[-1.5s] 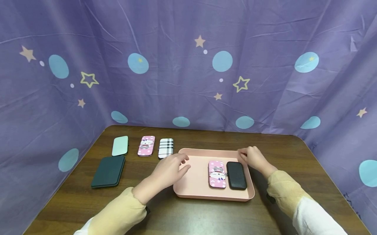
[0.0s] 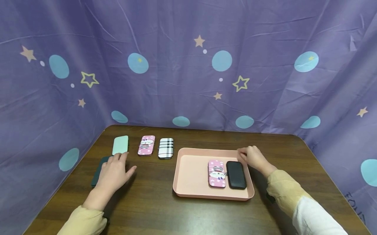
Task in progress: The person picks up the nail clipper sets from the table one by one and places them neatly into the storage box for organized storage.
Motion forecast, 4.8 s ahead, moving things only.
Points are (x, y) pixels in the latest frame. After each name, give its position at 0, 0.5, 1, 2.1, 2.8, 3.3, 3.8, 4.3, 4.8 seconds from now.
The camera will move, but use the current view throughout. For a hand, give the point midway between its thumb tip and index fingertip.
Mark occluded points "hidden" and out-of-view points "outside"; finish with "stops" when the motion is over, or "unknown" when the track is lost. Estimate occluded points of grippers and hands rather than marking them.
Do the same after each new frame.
large dark green nail clipper case: (101, 170) (101, 170) (112, 170) (110, 170) (111, 170) (110, 170) (111, 170) (116, 167) (124, 160)
left hand: (126, 160) (112, 161) (105, 162) (101, 164) (100, 165) (99, 165) (101, 165) (106, 162) (114, 155)

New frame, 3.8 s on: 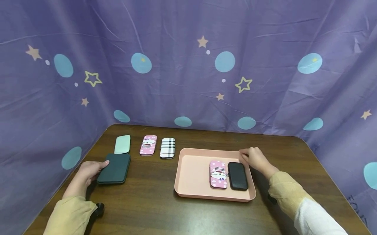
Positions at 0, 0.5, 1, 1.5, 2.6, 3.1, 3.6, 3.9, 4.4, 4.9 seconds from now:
large dark green nail clipper case: (114, 168) (119, 166) (127, 159) (139, 153) (167, 150) (177, 152) (188, 156) (193, 158) (197, 164) (197, 169)
left hand: (103, 164) (108, 161) (116, 154) (127, 146) (154, 146) (165, 147) (177, 150) (182, 152) (186, 157) (188, 160)

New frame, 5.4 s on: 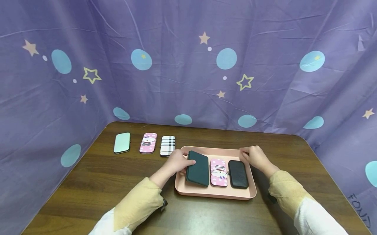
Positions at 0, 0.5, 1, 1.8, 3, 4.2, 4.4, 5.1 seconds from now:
left hand: (188, 158) (192, 165) (191, 166) (190, 165) (172, 143) (164, 141) stops

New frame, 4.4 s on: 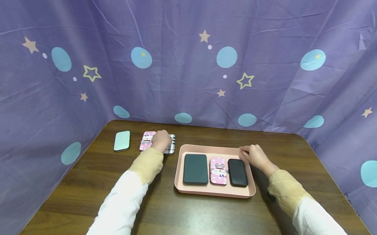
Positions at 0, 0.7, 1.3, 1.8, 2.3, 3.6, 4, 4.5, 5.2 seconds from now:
white plaid nail clipper case: (171, 145) (170, 144) (170, 142) (169, 140) (175, 138) (207, 137) (217, 143) (227, 153) (235, 163)
left hand: (164, 139) (164, 138) (162, 139) (161, 137) (168, 136) (199, 134) (208, 140) (219, 150) (228, 158)

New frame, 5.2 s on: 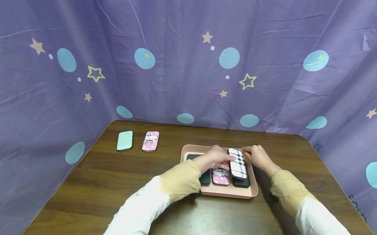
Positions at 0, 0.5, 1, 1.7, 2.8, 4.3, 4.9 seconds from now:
white plaid nail clipper case: (237, 163) (240, 168) stops
left hand: (230, 159) (233, 164) (234, 165) (233, 166) (230, 169) (214, 155) (190, 148)

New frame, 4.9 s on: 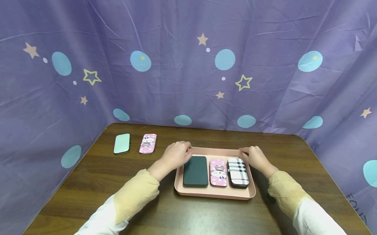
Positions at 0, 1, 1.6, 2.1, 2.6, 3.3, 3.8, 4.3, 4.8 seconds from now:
left hand: (187, 150) (157, 140) (145, 137) (139, 139) (138, 139) (140, 138) (140, 138) (142, 139) (146, 137)

